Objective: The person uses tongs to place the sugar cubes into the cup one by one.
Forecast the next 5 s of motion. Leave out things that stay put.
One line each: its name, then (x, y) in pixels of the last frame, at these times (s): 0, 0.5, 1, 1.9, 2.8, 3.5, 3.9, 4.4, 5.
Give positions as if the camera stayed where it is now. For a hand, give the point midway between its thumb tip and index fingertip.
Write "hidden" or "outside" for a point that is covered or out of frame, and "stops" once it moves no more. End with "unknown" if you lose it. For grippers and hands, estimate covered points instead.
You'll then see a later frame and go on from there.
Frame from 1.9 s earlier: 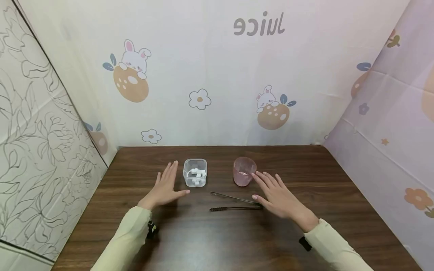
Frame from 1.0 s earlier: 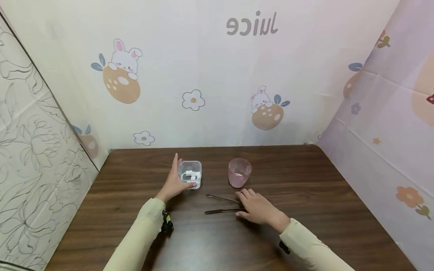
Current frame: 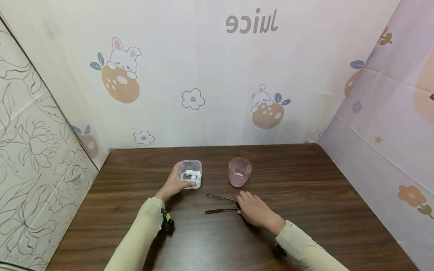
metal tongs: (231, 205) (230, 205) (230, 202) (226, 177) (212, 166) (201, 166) (196, 169) (197, 169) (203, 165)
right hand: (245, 209) (245, 208) (246, 206) (241, 181) (227, 169) (217, 168) (212, 165) (213, 165) (220, 166)

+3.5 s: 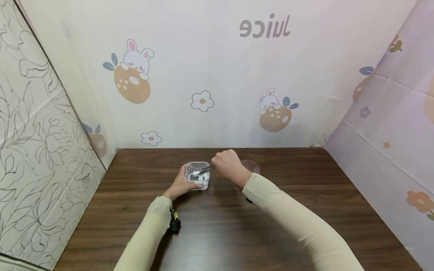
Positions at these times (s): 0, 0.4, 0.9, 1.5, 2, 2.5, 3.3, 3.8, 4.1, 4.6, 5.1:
metal tongs: (212, 167) (206, 170) (207, 170) (213, 167) (224, 164) (243, 165) (268, 169) (264, 169) (260, 170) (258, 171) (261, 171)
white sugar cube: hidden hidden (201, 174) (199, 171) (202, 166) (220, 165) (245, 166) (245, 171) (244, 173) hidden hidden
right hand: (227, 169) (221, 166) (222, 166) (230, 167) (240, 169) (256, 167) (283, 172) (280, 172) (276, 174) (273, 174) (278, 175)

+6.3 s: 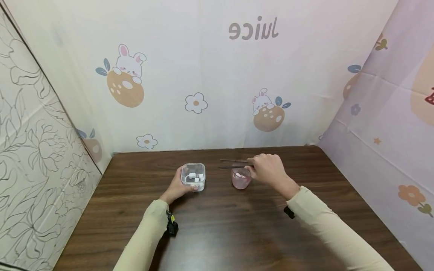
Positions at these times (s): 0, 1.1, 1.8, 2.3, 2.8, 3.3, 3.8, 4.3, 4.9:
metal tongs: (244, 163) (208, 170) (201, 172) (198, 174) (196, 176) (198, 174) (204, 170) (212, 166) (224, 166)
white sugar cube: (192, 175) (192, 175) (192, 175) (192, 175) (191, 176) (191, 176) (190, 173) (193, 169) (203, 168)
right hand: (254, 165) (223, 171) (217, 174) (214, 173) (211, 173) (215, 173) (222, 171) (225, 169) (236, 168)

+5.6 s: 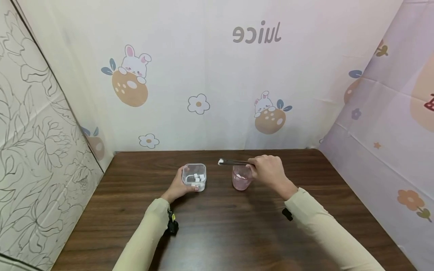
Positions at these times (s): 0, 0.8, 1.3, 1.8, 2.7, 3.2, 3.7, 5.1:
metal tongs: (244, 163) (263, 166) (262, 169) (257, 171) (252, 173) (253, 172) (257, 169) (237, 160)
white sugar cube: (221, 161) (240, 163) (242, 171) (238, 175) (238, 178) hidden hidden hidden
right hand: (255, 165) (275, 168) (274, 173) (270, 174) (265, 175) (267, 175) (271, 172) (250, 163)

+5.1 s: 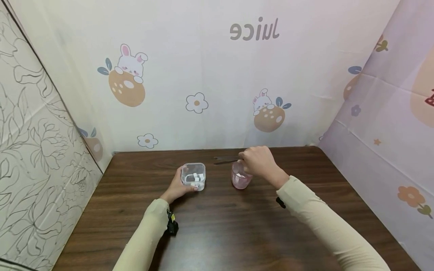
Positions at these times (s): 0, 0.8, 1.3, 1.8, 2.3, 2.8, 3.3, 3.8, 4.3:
metal tongs: (236, 159) (213, 166) (205, 168) (203, 168) (201, 170) (199, 172) (200, 171) (203, 170) (211, 167)
right hand: (249, 161) (227, 168) (223, 166) (220, 166) (216, 166) (213, 167) (214, 167) (220, 166) (224, 173)

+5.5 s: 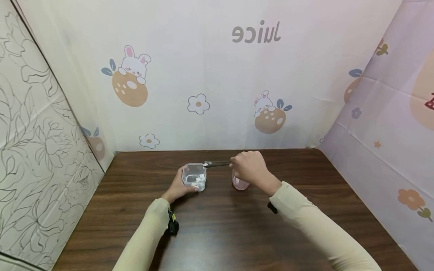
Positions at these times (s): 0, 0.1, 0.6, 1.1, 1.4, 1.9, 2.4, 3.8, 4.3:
metal tongs: (227, 163) (230, 162) (246, 161) (260, 163) (263, 168) (259, 170) (255, 171) (255, 168) (255, 158)
white sugar cube: (205, 165) (208, 164) (224, 161) (237, 162) (241, 167) (241, 173) (239, 175) hidden hidden
right hand: (241, 166) (245, 166) (261, 165) (273, 167) (277, 171) (276, 173) (269, 172) (269, 168) (270, 160)

